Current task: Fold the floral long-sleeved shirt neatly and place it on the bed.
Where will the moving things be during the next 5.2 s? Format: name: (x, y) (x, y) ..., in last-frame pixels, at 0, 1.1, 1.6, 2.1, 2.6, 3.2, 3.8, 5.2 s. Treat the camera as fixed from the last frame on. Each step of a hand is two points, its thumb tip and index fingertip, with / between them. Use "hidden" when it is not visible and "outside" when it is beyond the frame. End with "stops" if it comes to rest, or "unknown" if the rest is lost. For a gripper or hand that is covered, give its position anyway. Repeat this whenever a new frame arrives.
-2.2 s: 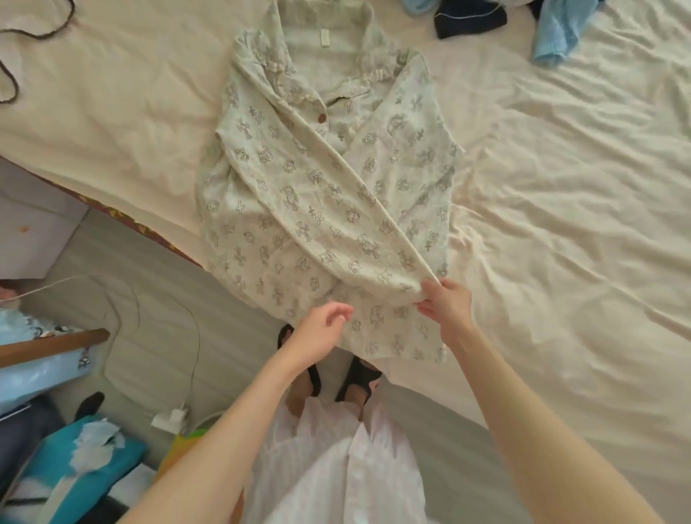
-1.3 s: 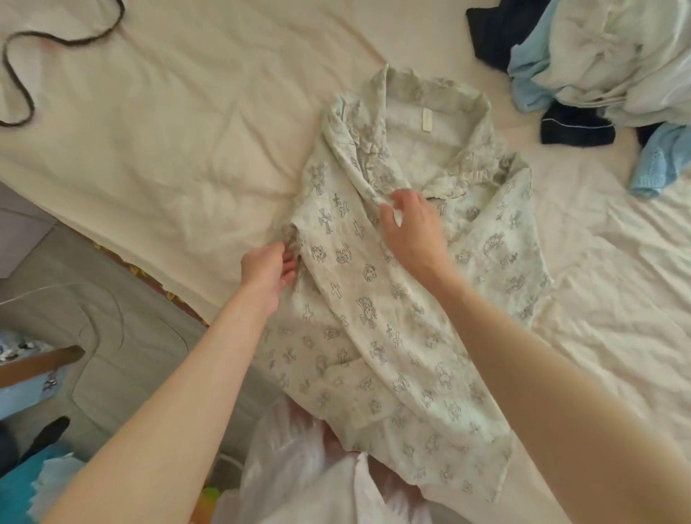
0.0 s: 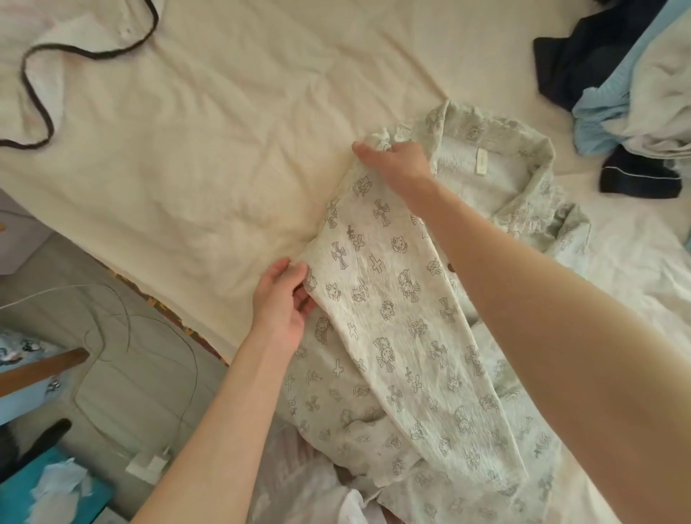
floral long-sleeved shirt: (426, 319) (437, 331) (430, 344) (438, 394) (447, 422) outside (484, 322) (488, 395)
left hand: (308, 264)/(295, 257) (286, 322)/(283, 323) (302, 419)/(302, 409) outside outside outside (327, 182)/(341, 184) (325, 438)/(313, 428)
right hand: (358, 144)/(366, 165) (341, 323)/(337, 291) (421, 412)/(425, 375) outside outside outside outside/(682, 270) (562, 474)/(578, 439)

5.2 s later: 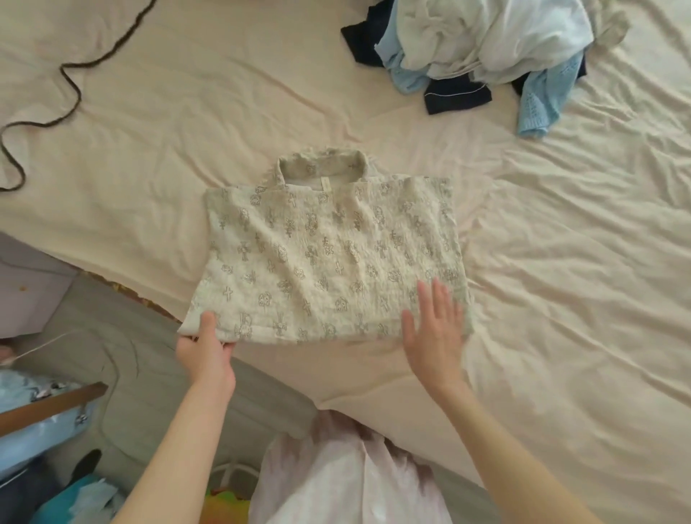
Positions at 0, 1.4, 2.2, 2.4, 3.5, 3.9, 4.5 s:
floral long-sleeved shirt: (333, 259) (404, 251) (401, 242) (401, 238) (401, 249) (401, 254) (415, 289)
left hand: (214, 312)/(209, 312) (355, 348)/(389, 299) (421, 271)/(410, 236) (424, 270)/(412, 239) (373, 322)/(369, 306) (366, 312)/(360, 311) (351, 294)/(351, 305)
right hand: (411, 306)/(423, 281) (471, 316)/(468, 320) (464, 265)/(476, 258) (433, 229)/(439, 226) (460, 286)/(464, 266) (449, 309)/(453, 311) (481, 307)/(483, 313)

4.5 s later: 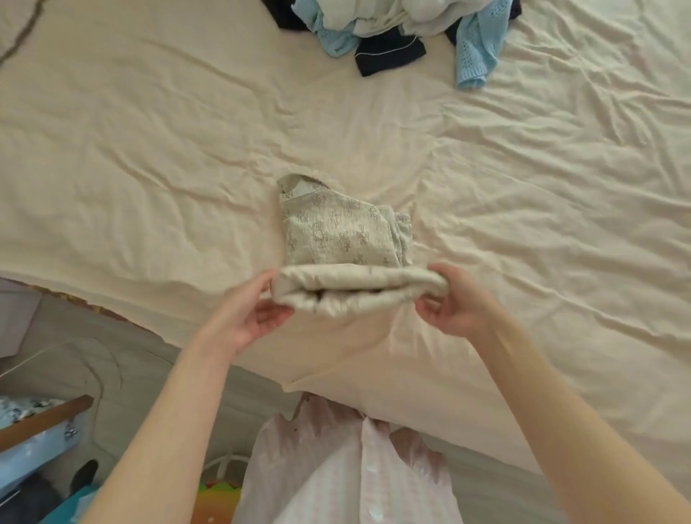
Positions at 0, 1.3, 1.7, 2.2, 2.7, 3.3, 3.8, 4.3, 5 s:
floral long-sleeved shirt: (348, 259) (349, 226) (348, 225) (407, 284) outside (553, 380) (565, 381) outside outside
left hand: (282, 272)/(283, 283) (307, 212)/(289, 189) (302, 217)/(291, 190) (351, 236)/(351, 188) outside (515, 339)/(513, 307) (529, 336)/(529, 306) outside outside
right hand: (417, 269)/(418, 274) (401, 218)/(423, 224) (400, 229)/(400, 221) (474, 320)/(472, 305) outside (587, 425)/(582, 416) (598, 421)/(588, 413) outside outside

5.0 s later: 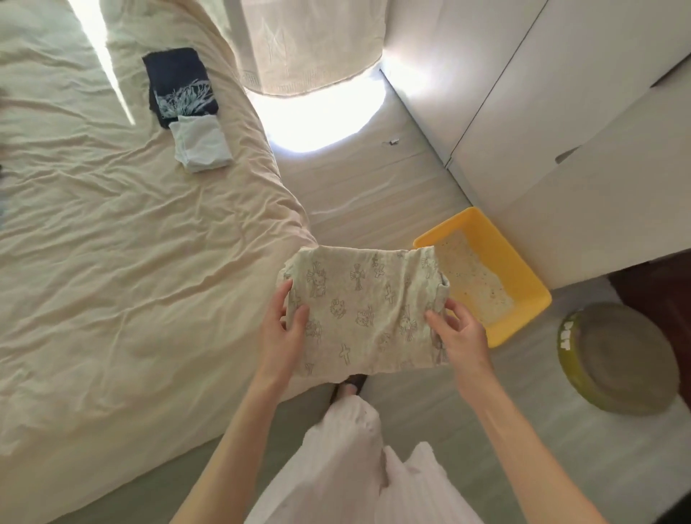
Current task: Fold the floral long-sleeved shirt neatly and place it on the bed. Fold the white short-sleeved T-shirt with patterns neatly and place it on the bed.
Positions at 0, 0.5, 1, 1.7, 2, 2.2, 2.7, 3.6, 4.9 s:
floral long-sleeved shirt: (365, 311) (371, 143) (334, 83) (175, 98) (196, 149) (197, 146) (189, 138) stops
left hand: (304, 301)/(293, 274) (319, 149)/(302, 130) (300, 105)/(276, 103) (180, 125)/(158, 134) (198, 175)/(185, 189) (204, 174)/(194, 190) (181, 60)/(160, 85) (374, 316)/(329, 365) outside
right hand: (426, 308)/(429, 294) (418, 125)/(418, 116) (354, 47)/(350, 34) (175, 62)/(171, 57) (193, 113)/(194, 113) (192, 112)/(197, 111) (173, 29)/(142, 57) (340, 280)/(278, 314) outside

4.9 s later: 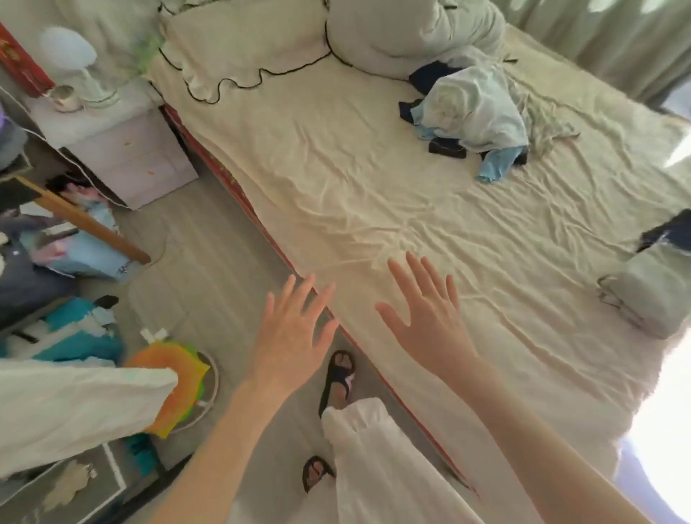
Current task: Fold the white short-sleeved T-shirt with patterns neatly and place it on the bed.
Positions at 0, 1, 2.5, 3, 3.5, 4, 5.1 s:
white T-shirt with bear patterns: (475, 108) (475, 108) (477, 36) outside outside outside outside
left hand: (336, 318)/(333, 280) (385, 117)/(391, 103) outside outside outside outside outside
right hand: (377, 301)/(391, 256) (439, 101)/(448, 92) outside outside outside outside outside

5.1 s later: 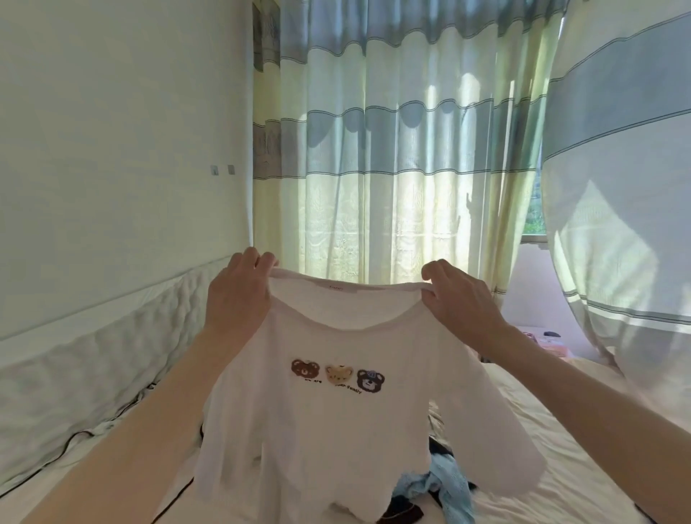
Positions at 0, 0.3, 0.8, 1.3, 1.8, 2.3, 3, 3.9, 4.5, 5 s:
white T-shirt with bear patterns: (340, 411) (341, 422) (334, 444) (336, 455) outside outside hidden outside outside outside
left hand: (251, 282)/(265, 271) (248, 288)/(260, 283) (242, 298)/(262, 287) (238, 325)/(256, 318) (246, 497)/(254, 488) outside outside outside outside outside
right hand: (432, 289)/(431, 281) (436, 304)/(419, 290) (397, 305)/(400, 310) (406, 324)/(402, 323) (453, 451)/(451, 464) outside outside outside outside outside

